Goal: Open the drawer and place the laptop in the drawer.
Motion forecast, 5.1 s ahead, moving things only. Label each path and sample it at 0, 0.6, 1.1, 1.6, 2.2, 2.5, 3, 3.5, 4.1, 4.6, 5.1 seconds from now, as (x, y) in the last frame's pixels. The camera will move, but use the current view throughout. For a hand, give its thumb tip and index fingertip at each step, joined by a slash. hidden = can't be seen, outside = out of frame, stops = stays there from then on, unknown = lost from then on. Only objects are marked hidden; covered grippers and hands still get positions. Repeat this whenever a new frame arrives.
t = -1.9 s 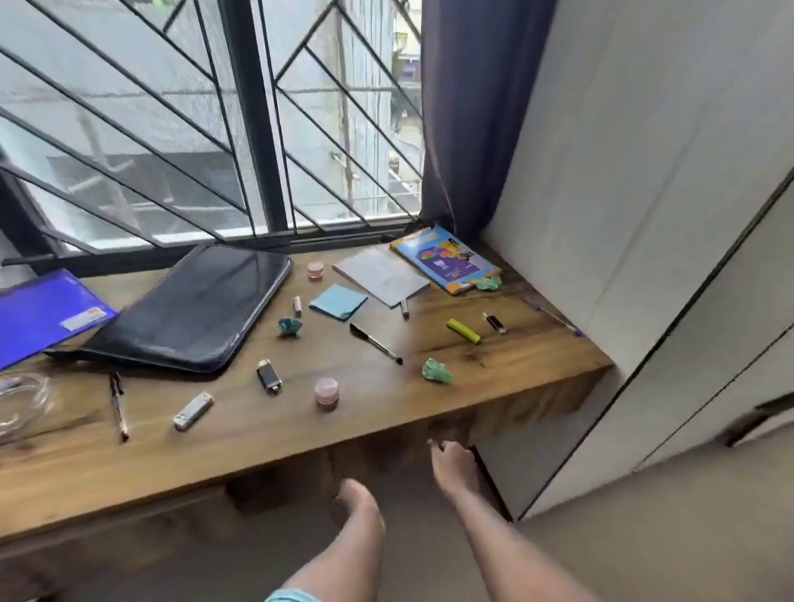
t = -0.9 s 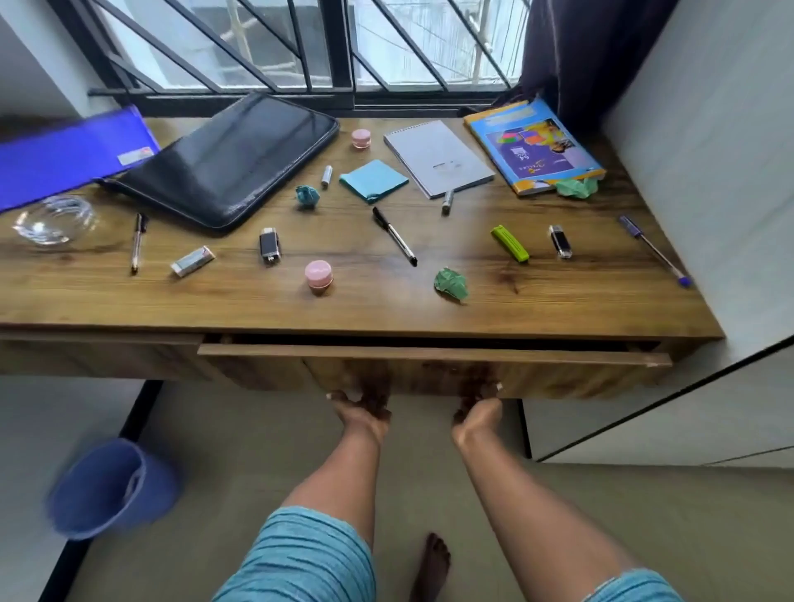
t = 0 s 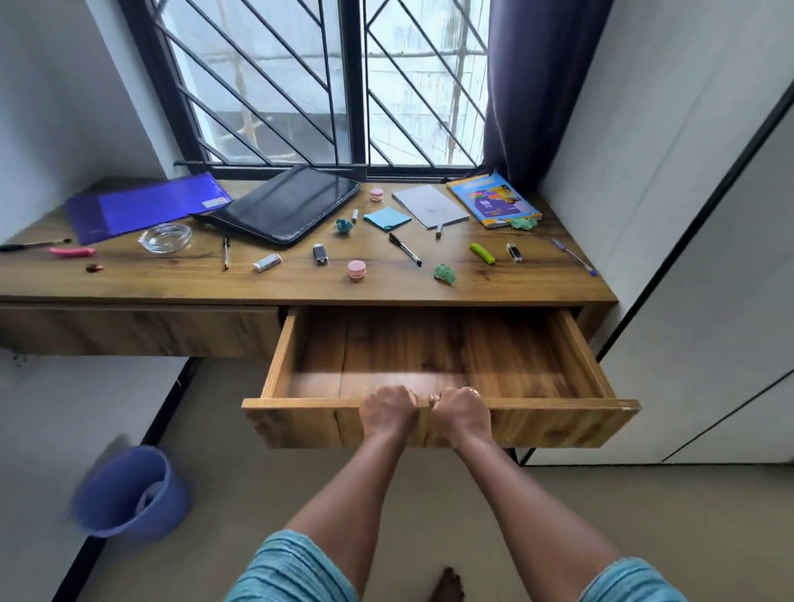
wooden desk drawer: (437, 379) (443, 405) stops
black laptop case: (285, 205) (285, 205) (285, 205) (285, 205) (285, 205) (285, 205) (285, 205) (286, 208) (270, 181) (207, 115) (206, 156)
left hand: (401, 391)/(399, 403) (416, 485)/(408, 482) (408, 498)/(398, 501) (301, 469)/(299, 481) (126, 352)/(132, 362) (139, 294)/(143, 304) (204, 205)/(207, 212) (255, 203)/(243, 210) (237, 178)/(235, 187) (159, 138)/(173, 159) (54, 87)/(160, 132)
right hand: (445, 389)/(446, 400) (440, 489)/(443, 496) (435, 517)/(427, 510) (335, 468)/(337, 473) (179, 339)/(188, 353) (196, 287)/(203, 298) (277, 219)/(291, 226) (311, 214)/(334, 226) (293, 183)/(292, 181) (217, 113)/(233, 99) (259, 167)/(242, 157)

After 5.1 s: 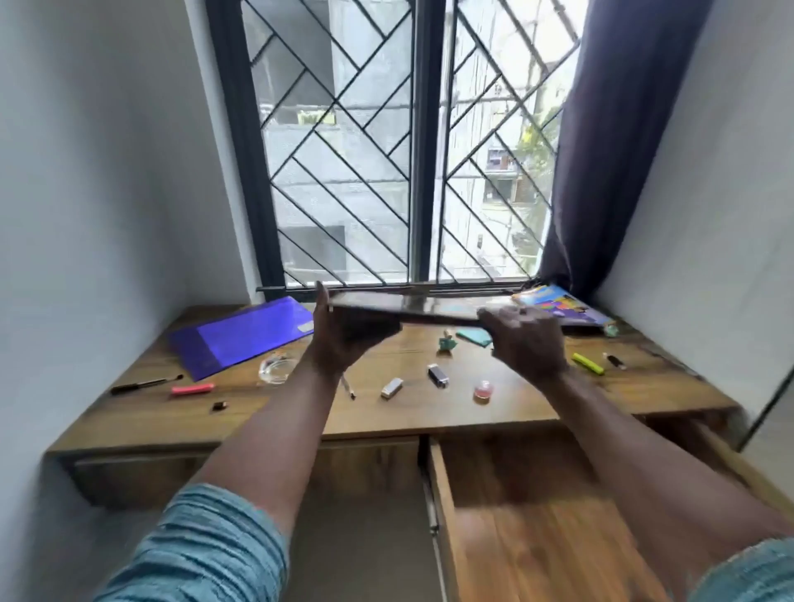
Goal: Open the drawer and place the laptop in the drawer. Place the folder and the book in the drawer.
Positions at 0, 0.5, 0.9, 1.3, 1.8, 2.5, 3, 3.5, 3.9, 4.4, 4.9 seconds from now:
black laptop case: (428, 310) (596, 416) (616, 515) (587, 514) (545, 501) (539, 502) (544, 499) stops
left hand: (329, 266)/(384, 292) (547, 445)/(560, 416) (576, 544)/(582, 533) (531, 533)/(528, 530) (473, 520)/(450, 492) (528, 564)/(481, 504) (539, 561)/(498, 516) (502, 575)/(492, 557) (365, 537)/(367, 514) (186, 466)/(196, 449) (187, 358)/(190, 355)
right hand: (495, 322)/(486, 315) (729, 468)/(699, 429) (735, 545)/(736, 541) (696, 547)/(695, 538) (630, 532)/(643, 519) (611, 556)/(658, 516) (603, 546)/(649, 514) (539, 562)/(538, 522) (401, 518)/(406, 493) (272, 431)/(287, 412) (290, 331)/(304, 324)

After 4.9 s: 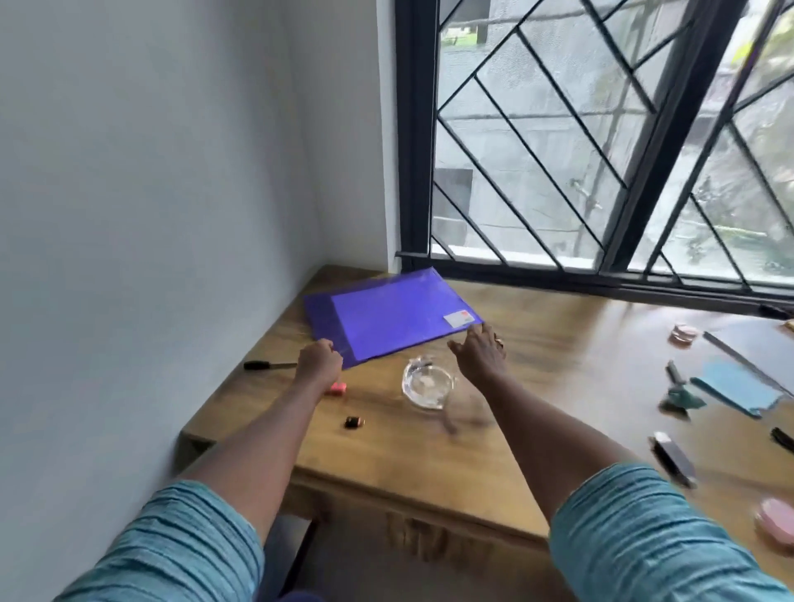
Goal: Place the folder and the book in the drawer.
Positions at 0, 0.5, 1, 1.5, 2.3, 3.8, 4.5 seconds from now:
purple plastic folder: (388, 315) (390, 319) (390, 305) (403, 272) (531, 321) outside outside
left hand: (325, 358)/(327, 349) (330, 324)/(329, 331) (332, 301)/(335, 288) (323, 280)/(317, 261) (395, 338)/(575, 328) outside outside
right hand: (452, 342)/(469, 330) (399, 324)/(416, 321) (408, 312)/(423, 323) (470, 305)/(478, 298) (757, 498)/(689, 472) outside outside

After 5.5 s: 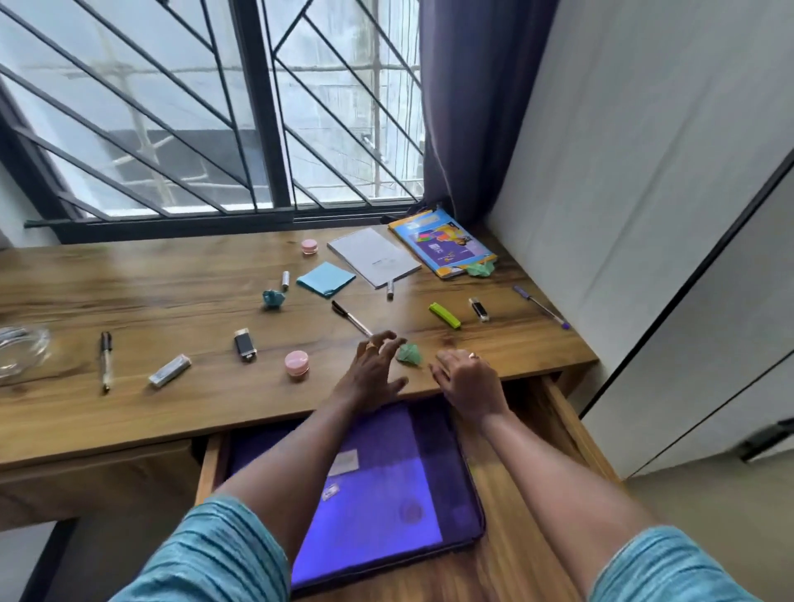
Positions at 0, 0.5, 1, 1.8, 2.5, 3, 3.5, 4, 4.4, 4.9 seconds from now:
colorful book: (442, 242) (442, 242) (440, 240) (441, 199) (431, 325) (471, 543) (480, 578) (505, 571) (498, 561) (498, 561)
left hand: (405, 378)/(400, 337) (438, 282)/(438, 279) (442, 256)/(447, 256) (453, 190)/(464, 193) (344, 371)/(357, 377) outside outside outside (429, 601)/(428, 591) (366, 379)/(367, 364)
right hand: (435, 379)/(441, 373) (494, 268)/(495, 269) (482, 249)/(484, 252) (485, 204)/(479, 203) (542, 345)/(534, 318) (559, 590)/(551, 573) (589, 601)/(583, 582) (596, 599)/(593, 548) (547, 573)/(544, 551) (457, 356)/(453, 344)

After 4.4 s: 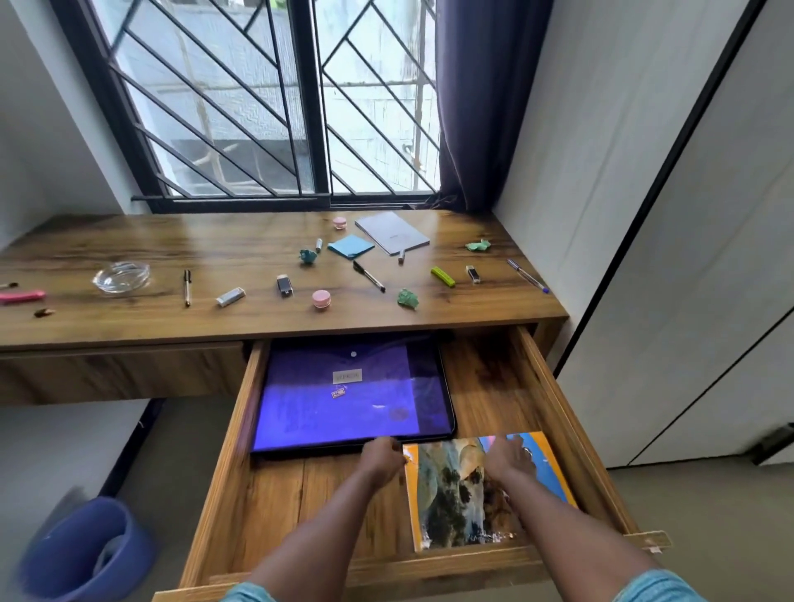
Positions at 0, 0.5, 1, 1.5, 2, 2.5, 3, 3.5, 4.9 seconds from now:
spiral notepad, white and black: (392, 232) (392, 232) (392, 232) (393, 229) (399, 223) (360, 199) (357, 294) (442, 415) (480, 382)
left hand: (402, 458)/(403, 456) (371, 305)/(374, 298) (391, 239)/(394, 238) (398, 230)/(403, 230) (395, 238)/(400, 237) (373, 197)/(364, 203) (362, 302)/(369, 294) (418, 429)/(423, 407) (482, 422)/(469, 404)
right hand: (494, 452)/(498, 444) (442, 294)/(442, 289) (425, 235)/(428, 237) (422, 240)/(423, 240) (416, 231)/(416, 223) (391, 217)/(379, 215) (386, 307)/(379, 289) (476, 433)/(472, 407) (487, 421)/(498, 383)

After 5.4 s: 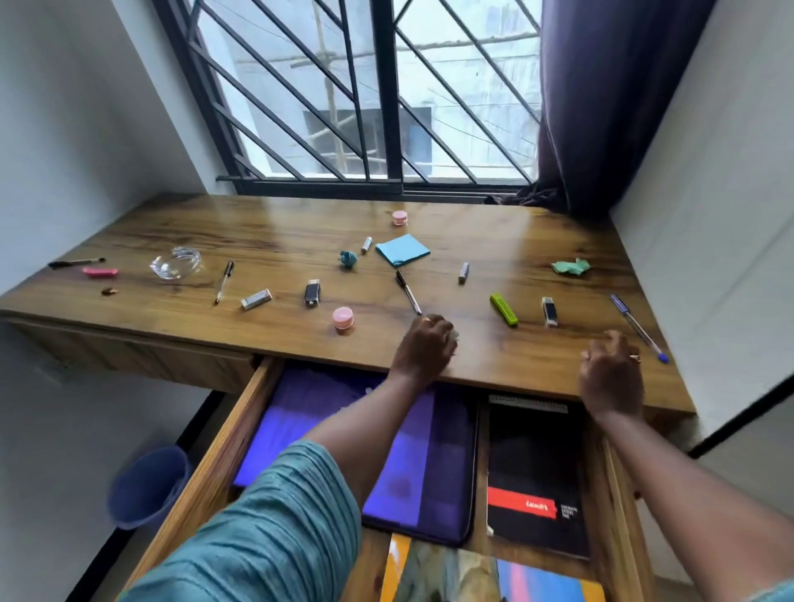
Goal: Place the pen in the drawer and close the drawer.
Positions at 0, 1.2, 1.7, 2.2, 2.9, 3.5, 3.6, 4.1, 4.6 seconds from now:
black-capped pen: (408, 293) (326, 336) (297, 536) (287, 579) (285, 601) hidden hidden hidden hidden
blue-capped pen: (638, 328) (474, 307) (354, 514) (333, 588) outside hidden hidden hidden hidden
left hand: (449, 334)/(449, 341) (336, 353)/(334, 351) (301, 548)/(298, 541) (269, 567)/(284, 562) (257, 570)/(268, 564) (51, 479)/(65, 479) (21, 461)/(38, 461) outside (5, 321)/(2, 330)
right hand: (595, 363)/(596, 359) (476, 333)/(492, 324) (351, 520)/(364, 511) (347, 561)/(358, 548) (322, 563)/(344, 545) (99, 475)/(129, 457) (77, 449)/(107, 435) (130, 319)/(148, 313) (196, 280)/(208, 280)

